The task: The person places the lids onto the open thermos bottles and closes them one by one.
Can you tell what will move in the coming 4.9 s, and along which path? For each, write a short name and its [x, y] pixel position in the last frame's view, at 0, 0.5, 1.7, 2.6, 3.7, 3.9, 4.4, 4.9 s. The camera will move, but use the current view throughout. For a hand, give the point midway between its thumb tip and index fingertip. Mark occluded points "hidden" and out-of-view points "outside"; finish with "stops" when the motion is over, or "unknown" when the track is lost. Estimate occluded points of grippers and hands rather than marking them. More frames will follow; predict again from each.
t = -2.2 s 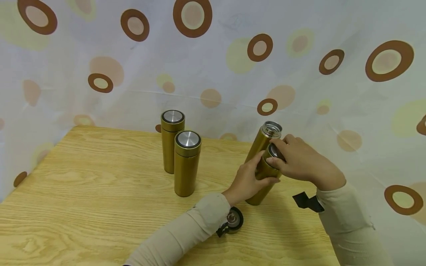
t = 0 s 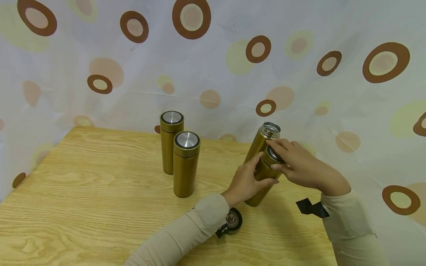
gold thermos lid with silver top: [232, 220] [232, 220] [230, 220] [243, 226] [275, 234] stops
left hand: [275, 163] [259, 157] [250, 155] [251, 144] [263, 138] stops
right hand: [271, 152] [288, 160] [233, 218] [244, 223] [275, 231] stops

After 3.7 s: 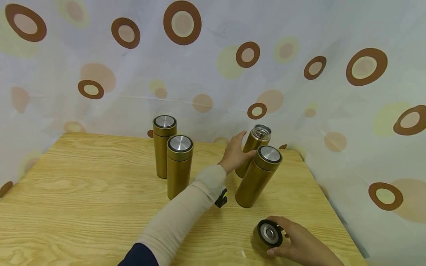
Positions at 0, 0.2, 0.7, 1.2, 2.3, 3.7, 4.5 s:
gold thermos lid with silver top: [268, 233] [269, 233] [269, 235] [269, 236] [269, 236] [298, 195] [302, 154]
right hand: [268, 230] [268, 230] [269, 232] [269, 232] [269, 231] [295, 189] [301, 150]

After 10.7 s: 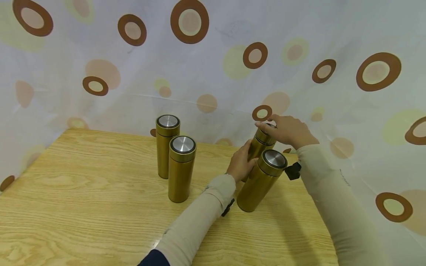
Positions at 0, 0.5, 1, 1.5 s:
right hand: [264, 123] [267, 134] [266, 133] [264, 130]

